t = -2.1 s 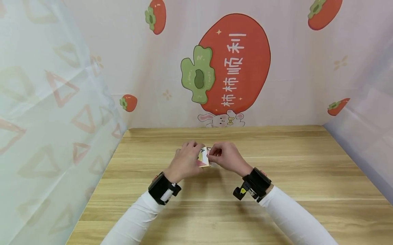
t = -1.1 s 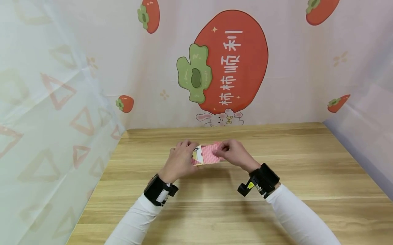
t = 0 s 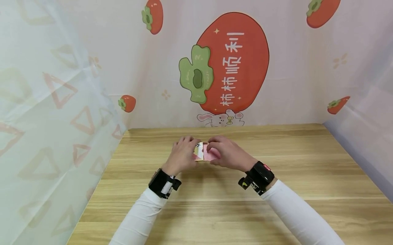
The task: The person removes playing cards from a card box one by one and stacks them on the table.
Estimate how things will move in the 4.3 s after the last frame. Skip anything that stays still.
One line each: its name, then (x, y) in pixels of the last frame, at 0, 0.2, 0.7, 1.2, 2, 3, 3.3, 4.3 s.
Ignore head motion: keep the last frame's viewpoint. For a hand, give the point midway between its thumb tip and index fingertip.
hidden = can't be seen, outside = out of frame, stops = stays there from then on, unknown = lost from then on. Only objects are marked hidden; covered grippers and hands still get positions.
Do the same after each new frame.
white and yellow card box: (198, 152) (199, 152) (199, 150) (199, 147) (190, 140) stops
pink-backed playing card: (210, 153) (211, 153) (212, 149) (214, 142) (220, 135) (217, 143) (216, 144) (212, 144)
left hand: (197, 154) (198, 154) (198, 152) (198, 149) (185, 141) stops
right hand: (206, 159) (205, 158) (206, 157) (209, 154) (220, 145) (217, 149) (217, 151) (214, 152)

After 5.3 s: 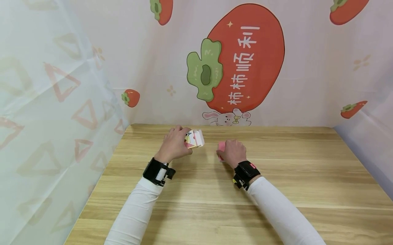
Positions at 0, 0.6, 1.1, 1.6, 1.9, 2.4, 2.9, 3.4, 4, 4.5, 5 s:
white and yellow card box: (192, 140) (193, 140) (197, 142) (197, 148) stops
pink-backed playing card: (222, 147) (228, 158) stops
left hand: (188, 141) (188, 142) (193, 143) (195, 150) stops
right hand: (220, 153) (220, 153) (206, 140) (200, 149) (200, 151) (203, 151) (210, 149) (214, 146) (206, 156) (206, 157) (213, 157)

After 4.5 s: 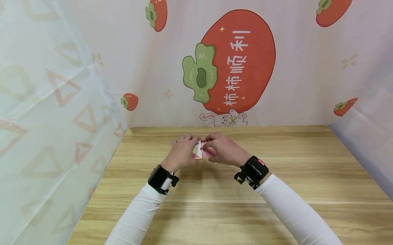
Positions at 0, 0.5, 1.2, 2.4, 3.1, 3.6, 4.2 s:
pink-backed playing card: (208, 152) (209, 150) (216, 137) (218, 145) (215, 147) stops
left hand: (196, 152) (194, 152) (190, 150) stops
right hand: (203, 156) (209, 156) (215, 145) (217, 149) (218, 152) stops

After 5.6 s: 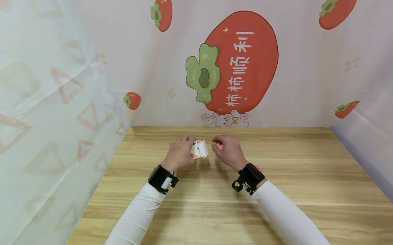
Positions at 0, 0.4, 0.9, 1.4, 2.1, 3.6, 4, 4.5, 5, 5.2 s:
pink-backed playing card: hidden hidden hidden (206, 151) (208, 154) (220, 141) (224, 142) (224, 146) stops
right hand: (210, 144) (198, 151) (201, 153) (204, 152) (202, 155) (217, 147) (220, 147) (221, 149) stops

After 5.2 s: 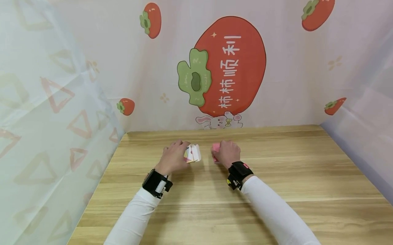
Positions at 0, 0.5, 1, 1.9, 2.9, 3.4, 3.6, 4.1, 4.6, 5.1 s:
pink-backed playing card: hidden hidden hidden hidden (197, 152) (200, 152) (199, 156) (199, 157) (200, 154) (206, 147)
right hand: (214, 153) (214, 153) (214, 154) (196, 151) (196, 157) (199, 152) (194, 158) (194, 159) (200, 160) (206, 154)

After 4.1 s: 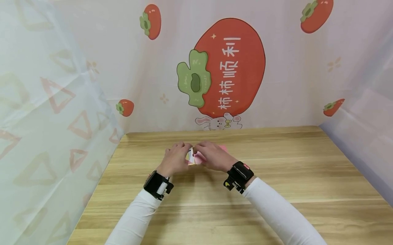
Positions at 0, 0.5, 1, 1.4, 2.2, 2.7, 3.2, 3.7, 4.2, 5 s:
pink-backed playing card: (199, 158) (199, 155) (205, 148) (210, 143) (214, 149) (214, 149) (213, 150) (213, 149) (218, 150) (218, 150)
right hand: (194, 160) (199, 161) (206, 155) (210, 150) (214, 155) (214, 155) (214, 155) (213, 156) (211, 153) (192, 161)

